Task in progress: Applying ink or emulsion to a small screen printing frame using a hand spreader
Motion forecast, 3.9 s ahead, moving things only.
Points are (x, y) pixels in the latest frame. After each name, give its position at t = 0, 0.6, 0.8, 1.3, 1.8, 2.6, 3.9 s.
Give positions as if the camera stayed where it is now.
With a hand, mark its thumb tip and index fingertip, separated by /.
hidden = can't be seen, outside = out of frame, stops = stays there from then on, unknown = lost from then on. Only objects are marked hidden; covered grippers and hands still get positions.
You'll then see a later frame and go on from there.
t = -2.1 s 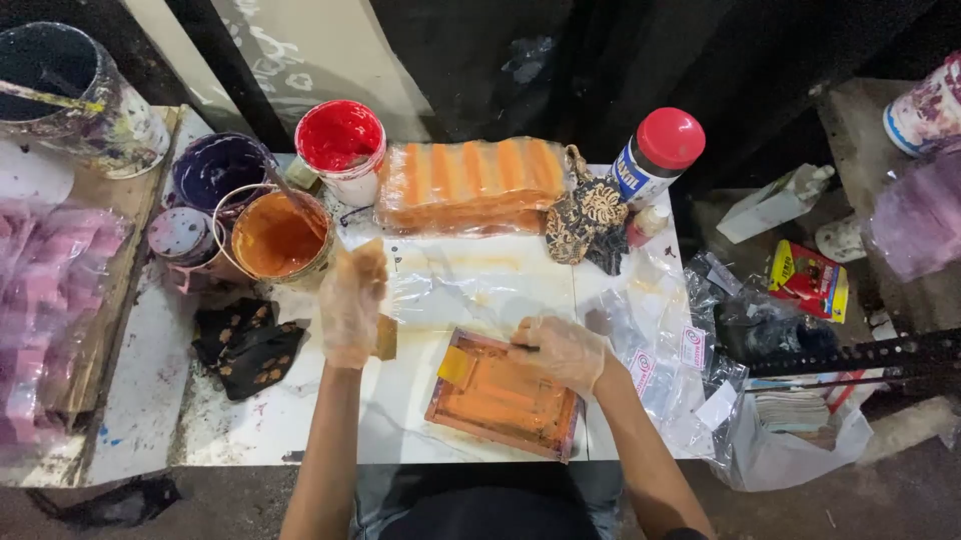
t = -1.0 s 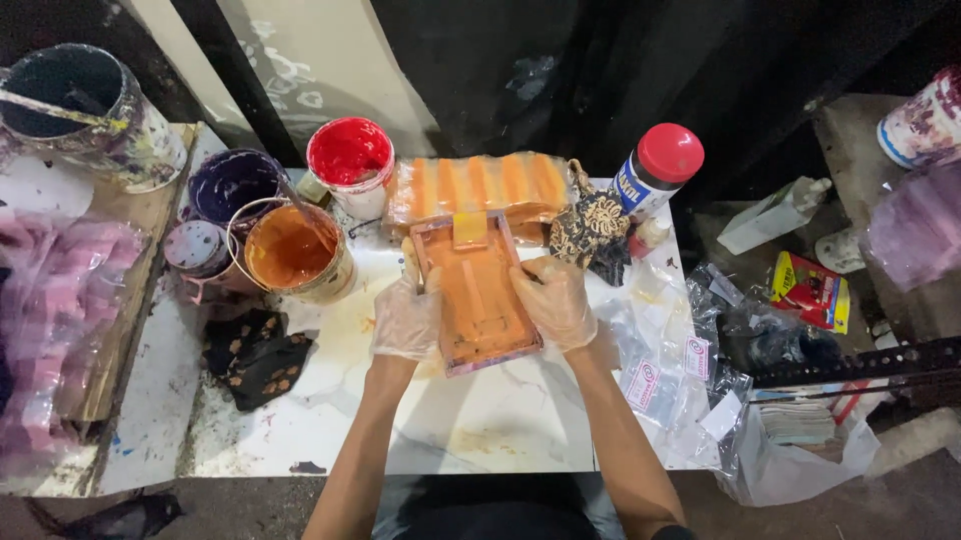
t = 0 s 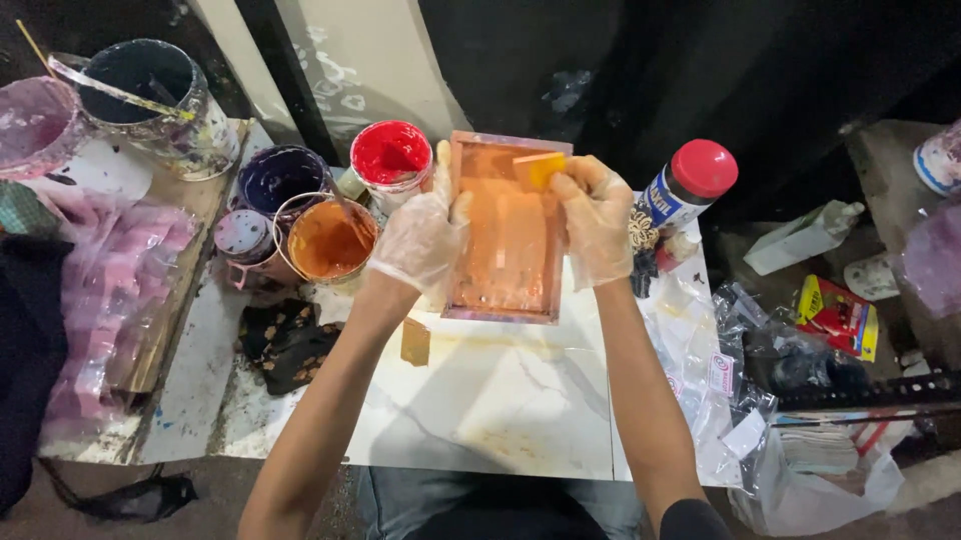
small orange-inked screen printing frame: (506, 228) (449, 317) (444, 313) stops
yellow hand spreader: (539, 171) (470, 268) (462, 264) (457, 266) (457, 266) (440, 312) (437, 344)
left hand: (467, 196)/(448, 146) (426, 291)/(411, 266) (419, 291)/(404, 261) (412, 289)/(400, 261) (415, 285)/(412, 273) (417, 290)/(407, 253) (411, 288)/(405, 308)
right hand: (532, 176)/(532, 175) (478, 270)/(478, 271) (467, 267)/(467, 269) (464, 268)/(465, 272) (467, 266)/(472, 265) (443, 306)/(445, 314) (442, 345)/(447, 358)

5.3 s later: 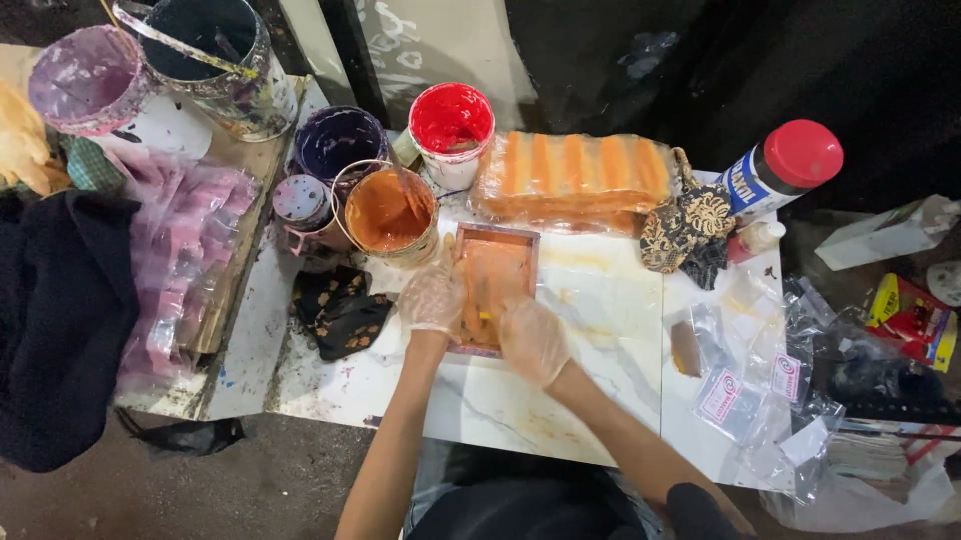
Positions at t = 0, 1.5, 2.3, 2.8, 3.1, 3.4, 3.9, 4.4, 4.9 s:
yellow hand spreader: (490, 315) (487, 269) (503, 271) (491, 285) (485, 300) (508, 294) (478, 321) (479, 285) (506, 256)
left hand: (464, 272)/(456, 257) (465, 269)/(453, 259) (464, 269)/(457, 259) (468, 269)/(456, 262) (471, 266)/(458, 252) (467, 265)/(455, 255) (465, 268)/(452, 262) (468, 269)/(455, 266) (464, 278)/(455, 282)
right hand: (498, 319)/(506, 331) (476, 269)/(484, 270) (505, 264)/(516, 272) (489, 275)/(499, 278) (495, 293)/(497, 302) (512, 290)/(514, 289) (475, 328)/(480, 336) (483, 285)/(486, 291) (502, 264)/(509, 268)

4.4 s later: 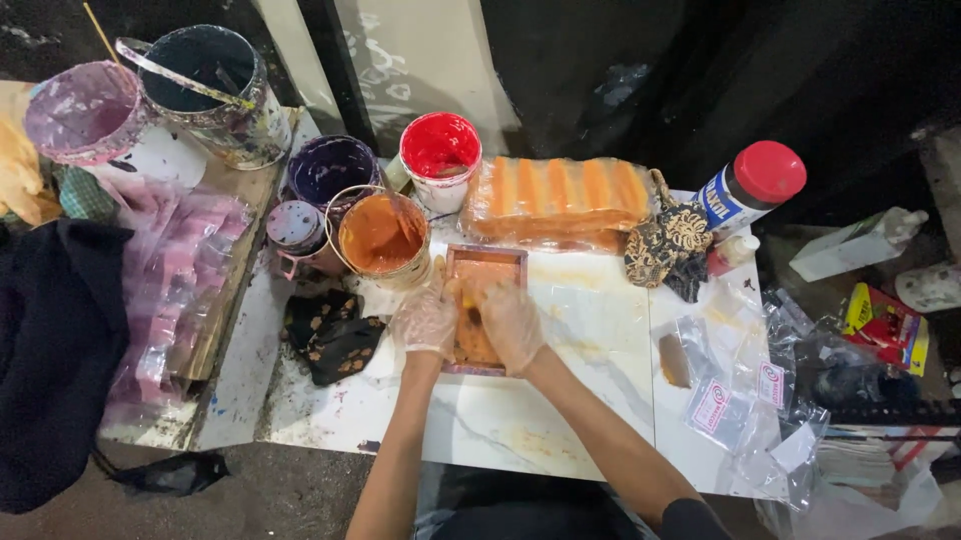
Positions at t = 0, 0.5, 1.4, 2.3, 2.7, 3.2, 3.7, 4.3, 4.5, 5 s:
yellow hand spreader: (473, 301) (498, 273) (482, 331) (484, 322) (480, 303) (499, 283) (491, 316) (482, 348) (488, 272) (487, 258)
right hand: (476, 301)/(479, 307) (495, 280)/(501, 284) (488, 330)/(494, 342) (478, 329)/(494, 333) (490, 297)/(491, 304) (496, 287)/(505, 290) (490, 311)/(499, 317) (491, 332)/(495, 345) (488, 267)/(489, 279) (541, 263)/(540, 245)

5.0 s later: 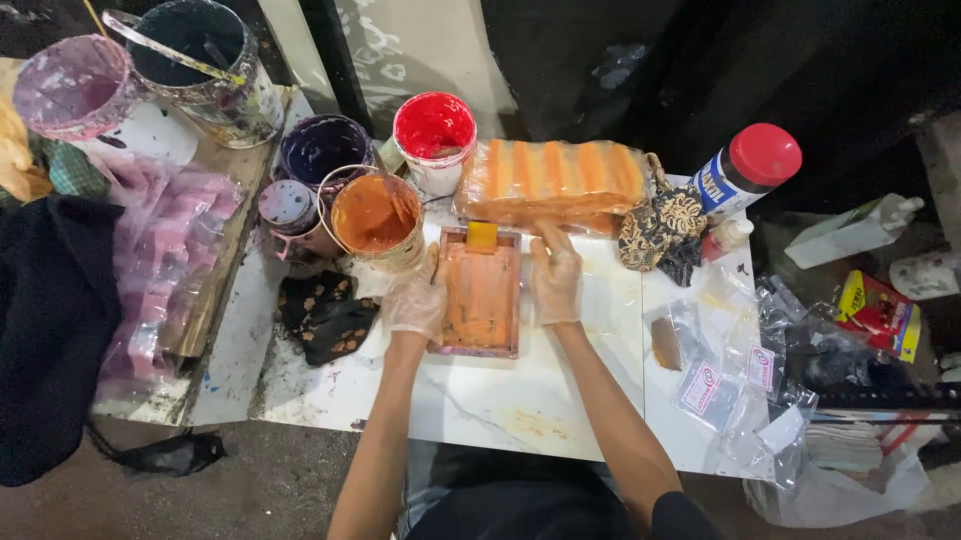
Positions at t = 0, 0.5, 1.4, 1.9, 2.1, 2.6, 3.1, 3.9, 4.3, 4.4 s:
small orange-inked screen printing frame: (478, 291) (473, 289) (527, 201) (538, 256) (557, 261) (504, 288) stops
yellow hand spreader: (482, 235) (471, 230) (532, 123) (541, 195) (568, 197) (505, 232) stops
left hand: (448, 266)/(436, 252) (453, 267)/(440, 261) (493, 178)/(470, 152) (461, 209)/(468, 245) (458, 241)/(449, 247) (462, 272)/(439, 249) (461, 268)/(439, 250) (459, 268)/(440, 250) (464, 267)/(440, 268) (463, 266)/(441, 273)
right hand: (537, 241)/(536, 222) (548, 238)/(536, 232) (584, 216)/(581, 206) (574, 276)/(578, 272) (592, 280)/(594, 272) (539, 303)/(542, 290) (538, 305)/(541, 294) (538, 297)/(540, 303) (544, 300)/(543, 293) (549, 279)/(555, 272)

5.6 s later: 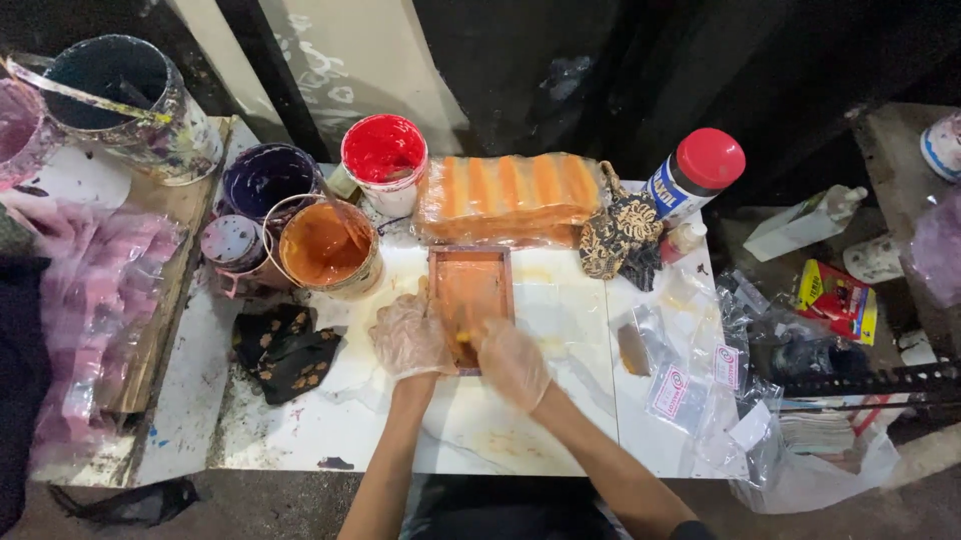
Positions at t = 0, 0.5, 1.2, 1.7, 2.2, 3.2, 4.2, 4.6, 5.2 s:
yellow hand spreader: (467, 336) (465, 314) (469, 311) (458, 273) (481, 322) (462, 302) (463, 332) (461, 309) (481, 279)
left hand: (429, 302)/(423, 310) (430, 303)/(424, 305) (432, 307)/(427, 309) (435, 300)/(433, 294) (431, 306)/(427, 318) (429, 304)/(425, 302) (437, 298)/(432, 292) (443, 293)/(439, 281) (439, 300)/(441, 285)
right hand: (484, 331)/(492, 346) (465, 314)/(473, 326) (475, 314)/(475, 321) (461, 283)/(459, 289) (471, 318)/(477, 328) (456, 297)/(458, 308) (469, 344)/(468, 344) (468, 311)/(466, 315) (476, 288)/(478, 290)

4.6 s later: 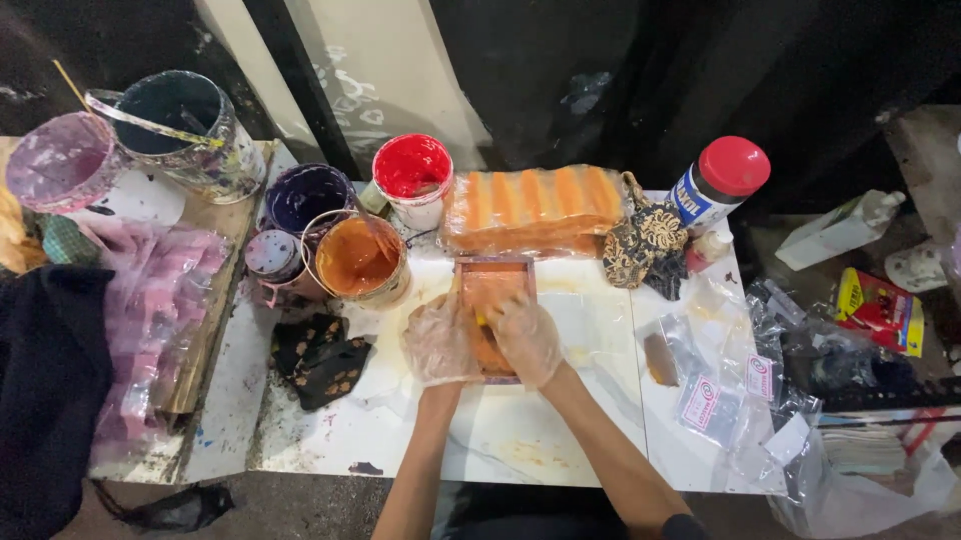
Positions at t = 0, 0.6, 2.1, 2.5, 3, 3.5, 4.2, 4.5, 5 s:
yellow hand spreader: (485, 316) (504, 287) (492, 325) (476, 279) (507, 319) (489, 312) (496, 265) stops
left hand: (467, 299)/(463, 288) (464, 306)/(465, 292) (456, 308)/(456, 306) (457, 304)/(458, 305) (462, 306)/(460, 306) (456, 307)/(456, 306) (462, 307)/(460, 303) (466, 303)/(456, 300) (416, 294)/(418, 290)
right hand: (492, 318)/(489, 323) (499, 295)/(501, 298) (501, 333)/(494, 336) (481, 285)/(480, 289) (498, 322)/(501, 321) (484, 306)/(487, 307) (498, 268)/(499, 267) (512, 262)/(517, 241) (532, 308)/(539, 297)

